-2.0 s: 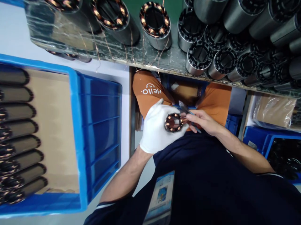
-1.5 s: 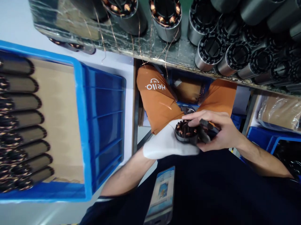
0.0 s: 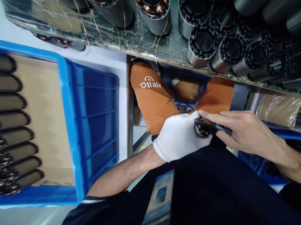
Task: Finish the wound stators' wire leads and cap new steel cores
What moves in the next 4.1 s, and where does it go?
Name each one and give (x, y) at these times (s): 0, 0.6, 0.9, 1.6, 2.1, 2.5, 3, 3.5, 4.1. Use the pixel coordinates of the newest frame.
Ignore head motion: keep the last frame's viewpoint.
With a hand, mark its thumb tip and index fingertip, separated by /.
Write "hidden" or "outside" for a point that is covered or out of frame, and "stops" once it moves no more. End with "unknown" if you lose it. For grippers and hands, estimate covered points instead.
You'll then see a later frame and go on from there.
copper-wound stator: (202, 127) (207, 132) (152, 140) (43, 182) (39, 184) stops
copper-wound stator: (75, 4) (75, 4) (75, 4) (75, 4) (75, 4) outside (138, 132) (158, 133) (188, 116)
teal-handled wire cutters: (213, 126) (210, 115) (190, 117) (183, 111) (186, 122) (198, 119) (189, 124) (192, 127) (203, 102)
left hand: (207, 130)/(206, 123) (206, 150)/(206, 130) (161, 156)/(156, 146) (52, 182)/(35, 189) (69, 32)/outside outside (176, 127)/(147, 122) (178, 128)/(164, 118) (180, 137)/(171, 111)
right hand: (218, 126)/(199, 110) (212, 128)/(203, 122) (193, 123)/(187, 128) (179, 123)/(182, 119) (179, 129)/(177, 121) (194, 123)/(191, 117) (188, 132)/(168, 111) (184, 130)/(172, 116) (187, 134)/(186, 111)

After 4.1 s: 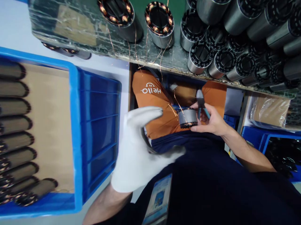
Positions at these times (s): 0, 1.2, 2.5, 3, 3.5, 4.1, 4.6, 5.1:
copper-wound stator: (188, 118) (195, 125) (200, 136) (55, 164) (24, 180) (35, 180) stops
copper-wound stator: (120, 18) (120, 18) (120, 18) (120, 18) (120, 18) (117, 9) (164, 120) (165, 128)
teal-handled wire cutters: (201, 104) (207, 131) (202, 121) hidden hidden (193, 130) (198, 121) (195, 124)
left hand: (181, 137)/(173, 112) (199, 132)/(193, 125) (199, 154)/(200, 138) (61, 167)/(53, 170) (44, 169)/outside (133, 27)/(122, 19) (192, 121)/(171, 101) (185, 126)/(173, 109)
right hand: (188, 133)/(186, 113) (214, 129)/(194, 117) (202, 142)/(201, 137) unknown

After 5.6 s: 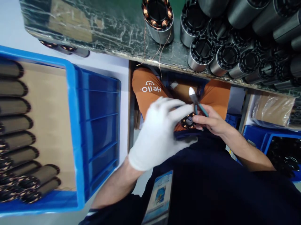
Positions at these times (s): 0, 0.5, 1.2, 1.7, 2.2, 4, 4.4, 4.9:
copper-wound stator: (189, 121) (186, 125) (191, 126) (198, 126) (198, 124) (32, 164) stops
copper-wound stator: (159, 19) (159, 19) (159, 19) (159, 19) (159, 19) (158, 72) (168, 120) (168, 108)
teal-handled wire cutters: (196, 103) (210, 119) (208, 129) (210, 126) (210, 113) (204, 121) (201, 120) (195, 109)
left hand: (190, 131)/(189, 112) (206, 143)/(199, 120) (199, 132)/(192, 124) (201, 132)/(197, 126) (197, 121)/(203, 118) (185, 83)/(160, 46) (188, 123)/(180, 104) (179, 110)/(175, 98)
right hand: (191, 120)/(186, 114) (200, 137)/(191, 116) (216, 129)/(195, 118) (216, 126)/(196, 112) (200, 138)/(194, 117) (200, 127)/(193, 118) (194, 127)/(183, 109) (188, 115)/(183, 110)

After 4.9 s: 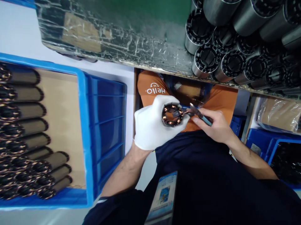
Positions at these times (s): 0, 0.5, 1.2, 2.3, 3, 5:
copper-wound stator: (172, 115) (196, 119) (192, 130) (202, 129) (185, 150) hidden
teal-handled wire cutters: (199, 114) (216, 105) (213, 136) (213, 132) (192, 130) hidden
left hand: (183, 116)/(179, 105) (186, 141)/(186, 120) (206, 142)/(201, 130) (209, 137)/(206, 131) (186, 159)/(186, 152) unknown
right hand: (192, 120)/(187, 115) (193, 139)/(195, 114) (221, 138)/(200, 126) (216, 131)/(199, 118) (193, 143)/(189, 140) (268, 143)/(275, 144)

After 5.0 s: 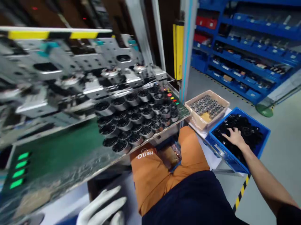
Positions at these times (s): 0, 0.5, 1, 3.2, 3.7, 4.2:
right hand: (225, 132)/(229, 128) (220, 136)/(224, 131) (221, 139)/(224, 131) (201, 143)/(198, 137) (203, 148)/(199, 146) (202, 148)/(201, 136)

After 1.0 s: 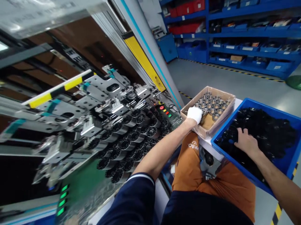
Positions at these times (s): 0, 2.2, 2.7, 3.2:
black plastic end cap: hidden (187, 169) (188, 176) (187, 174)
right hand: (236, 141)/(237, 130) (194, 166)/(185, 163) (193, 175)/(184, 179) (194, 174)/(184, 165)

